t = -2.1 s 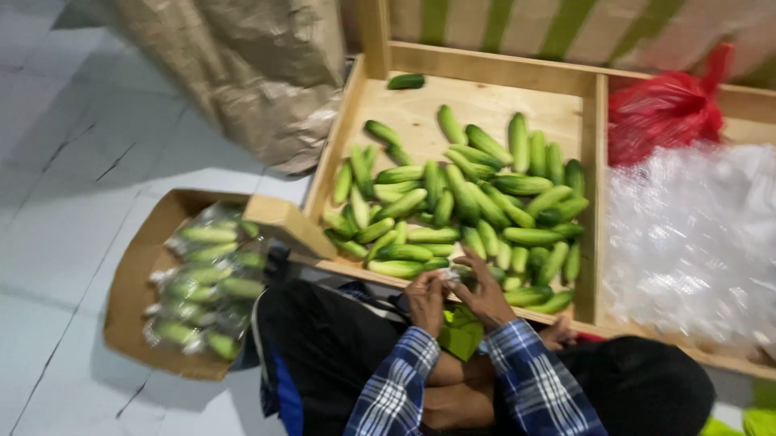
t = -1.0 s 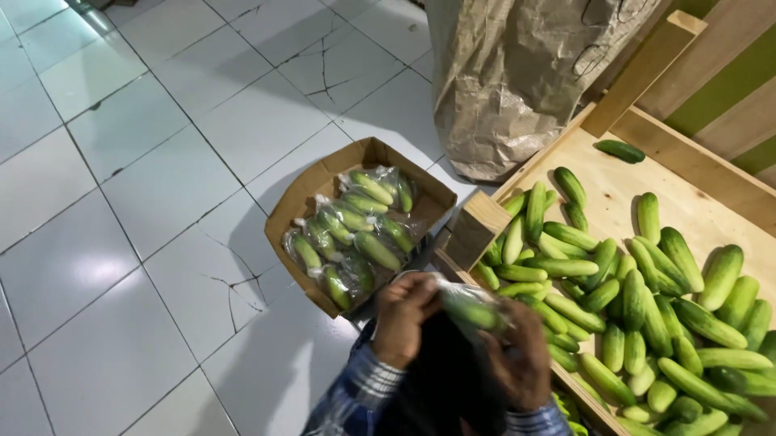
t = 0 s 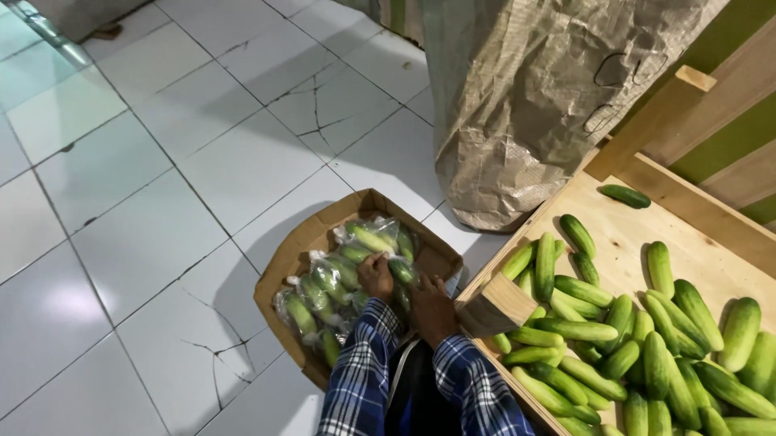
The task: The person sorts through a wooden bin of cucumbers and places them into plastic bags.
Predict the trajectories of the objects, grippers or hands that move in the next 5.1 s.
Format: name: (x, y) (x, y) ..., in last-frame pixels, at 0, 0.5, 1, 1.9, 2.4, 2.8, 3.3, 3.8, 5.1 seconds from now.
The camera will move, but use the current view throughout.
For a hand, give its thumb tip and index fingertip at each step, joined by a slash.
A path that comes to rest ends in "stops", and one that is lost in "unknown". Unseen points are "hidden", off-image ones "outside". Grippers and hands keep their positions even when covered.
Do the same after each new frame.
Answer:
cucumber in a knotted clear bag: (401, 271) (407, 268) (404, 268) (425, 280) stops
pale-tipped green cucumber: hidden hidden hidden hidden hidden hidden hidden (636, 396) outside
left hand: (385, 251)/(383, 252) (388, 257)/(390, 254) (386, 258)/(387, 258) (481, 357)/(490, 351) (574, 383)/(581, 359) (576, 347)/(588, 318) (584, 364)/(598, 340) (638, 416)/(629, 387) outside
right hand: (412, 298)/(407, 287) (406, 292)/(408, 285) (403, 285)/(405, 281) (479, 409)/(471, 371) (560, 404)/(572, 373) (594, 341)/(597, 310) (584, 361)/(593, 336) outside outside

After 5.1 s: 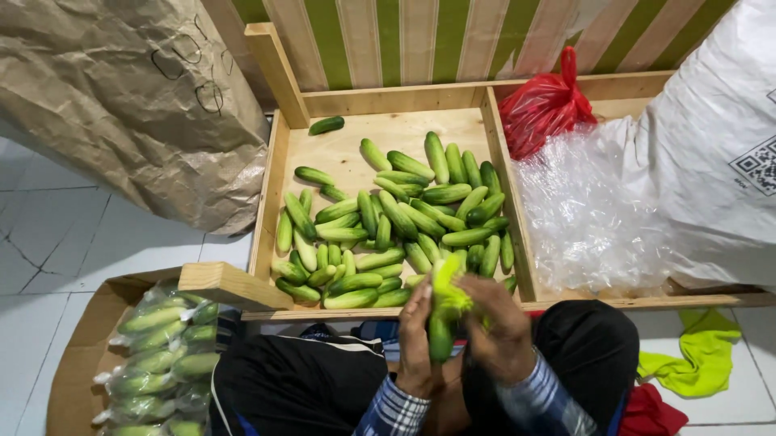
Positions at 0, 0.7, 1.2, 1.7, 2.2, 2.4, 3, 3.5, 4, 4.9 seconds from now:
pale-tipped green cucumber: (441, 321) (439, 305) (445, 324) (447, 334) (444, 313) (438, 320) (435, 307) (425, 319) (393, 316) (532, 222)
neon yellow-green wiping cloth: (451, 288) (442, 331) (464, 299) (463, 303) (453, 321) (463, 294) (444, 317) (446, 304) (415, 308) hidden
left hand: (432, 291)/(440, 270) (426, 294)/(436, 274) (435, 296)/(447, 278) (442, 297)/(449, 284) (433, 295)/(442, 283) (430, 295)/(446, 283) (428, 295)/(438, 284) (424, 297)/(441, 291) (387, 296)/(395, 295) (545, 200)/(536, 210)
right hand: (467, 311)/(458, 288) (456, 371)/(445, 346) (505, 319)/(486, 298) (479, 335)/(469, 315) (451, 379)/(452, 342) (481, 331)/(469, 309) (450, 369)/(443, 342) (443, 365)/(438, 326) (422, 328)/(419, 306) (585, 201)/(596, 191)

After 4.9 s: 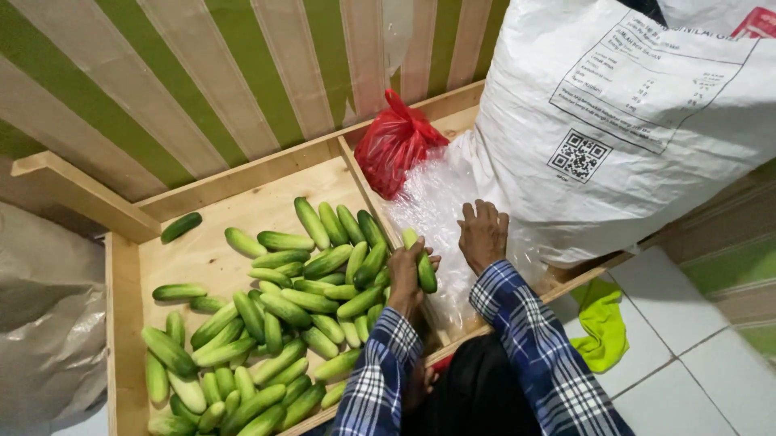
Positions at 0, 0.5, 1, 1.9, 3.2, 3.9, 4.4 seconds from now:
pale-tipped green cucumber: (420, 260) (442, 246) (434, 236) (421, 241) (310, 337) (256, 422) outside
small clear plastic bag: hidden hidden hidden (460, 238) (349, 321) (300, 396) (290, 371)
left hand: (422, 237)/(420, 246) (457, 221)/(446, 231) (451, 219)/(436, 224) (428, 218)/(420, 223) (332, 320)/(321, 314) (284, 398)/(262, 361) (261, 402)/(257, 397)
right hand: (460, 222)/(465, 210) (481, 229)/(479, 221) (458, 229)/(462, 221) (472, 234)/(465, 219) (376, 303)/(373, 284) (302, 362)/(294, 361) (294, 434)/(289, 418)

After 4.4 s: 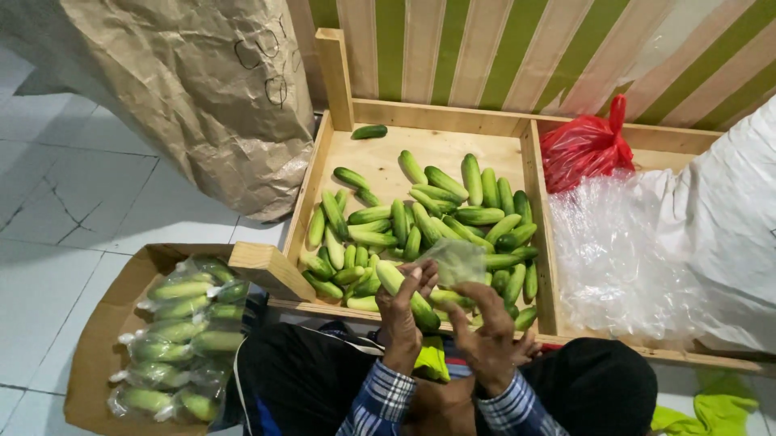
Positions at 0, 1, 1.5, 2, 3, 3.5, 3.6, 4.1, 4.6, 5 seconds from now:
pale-tipped green cucumber: (407, 296) (482, 306) (495, 304) (493, 303) (484, 325) (480, 302) (480, 300) (480, 300) (460, 311) (461, 305)
small clear plastic bag: (451, 263) (437, 258) (461, 301) (450, 299) (454, 294) (462, 279) (472, 289) (471, 298) (458, 310) (461, 305)
left hand: (421, 271)/(416, 268) (434, 295)/(433, 281) (453, 330)/(456, 319) (439, 320)/(441, 314) (439, 278)/(439, 276) (471, 289)/(478, 285) (474, 288)/(479, 283) (475, 283)/(476, 282) (465, 293)/(467, 285) (442, 294)/(451, 287)
right hand: (451, 302)/(455, 288) (489, 320)/(470, 303) (462, 319)/(482, 320) (461, 323)/(481, 315) (491, 354)/(498, 313) (482, 323)/(490, 294) (479, 315)/(485, 291) (478, 315)/(492, 287) (480, 306)/(478, 294) (485, 306)/(475, 295)

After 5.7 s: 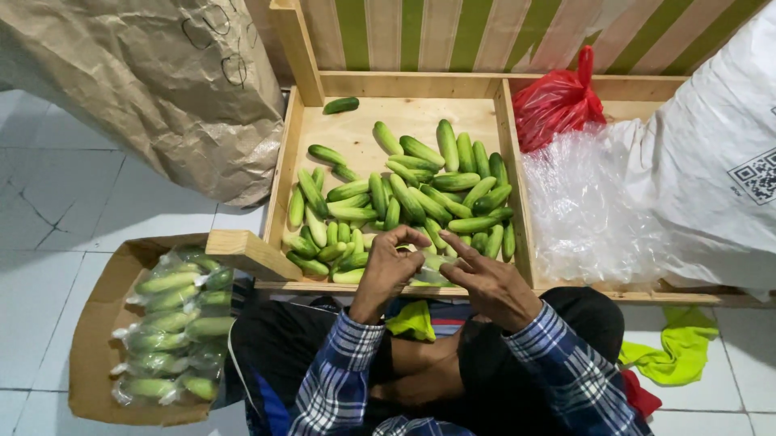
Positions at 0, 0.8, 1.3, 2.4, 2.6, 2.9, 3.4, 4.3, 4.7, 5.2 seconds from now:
pale-tipped green cucumber: (434, 268) (430, 271) (434, 280) (437, 271) (438, 268) (438, 283) (433, 299) (436, 300) (445, 303) (432, 305)
small clear plastic bag: (434, 268) (430, 271) (434, 279) (437, 269) (438, 266) (438, 280) (435, 295) (438, 298) (446, 299) (434, 302)
left hand: (419, 258)/(429, 243) (417, 263)/(420, 255) (421, 262)/(423, 254) (439, 257)/(434, 253) (437, 252)/(433, 252) (447, 262)/(445, 260) (446, 276)/(449, 268) (450, 281)/(445, 268) (448, 284)/(442, 264) (446, 287)/(442, 274)
right hand: (462, 270)/(441, 268) (457, 266)/(450, 257) (458, 261)/(463, 253) (455, 256)/(457, 250) (456, 256)/(458, 249) (449, 273)/(451, 267) (449, 276)/(451, 268) (457, 287)/(458, 275) (461, 286)/(467, 278) (455, 294)/(460, 284)

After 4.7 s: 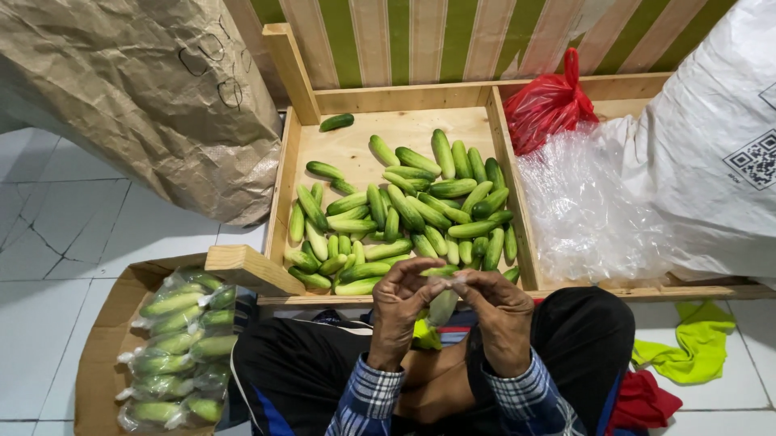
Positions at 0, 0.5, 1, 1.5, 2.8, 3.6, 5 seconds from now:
pale-tipped green cucumber: (441, 305) (429, 309) (436, 307) (438, 322) (440, 347) (445, 334) (421, 248)
small clear plastic bag: (443, 302) (431, 305) (438, 305) (441, 317) (443, 336) (447, 323) (424, 249)
left hand: (443, 286)/(436, 266) (442, 290)/(438, 277) (447, 295)/(442, 286) (449, 307)/(449, 284) (442, 300)/(449, 316) (439, 297)/(444, 309) (396, 264)/(413, 268)
right hand: (456, 288)/(463, 280) (452, 296)/(455, 285) (452, 295)/(457, 288) (457, 309)/(463, 295) (470, 286)/(470, 278) (460, 306)/(451, 284) (431, 254)/(432, 245)

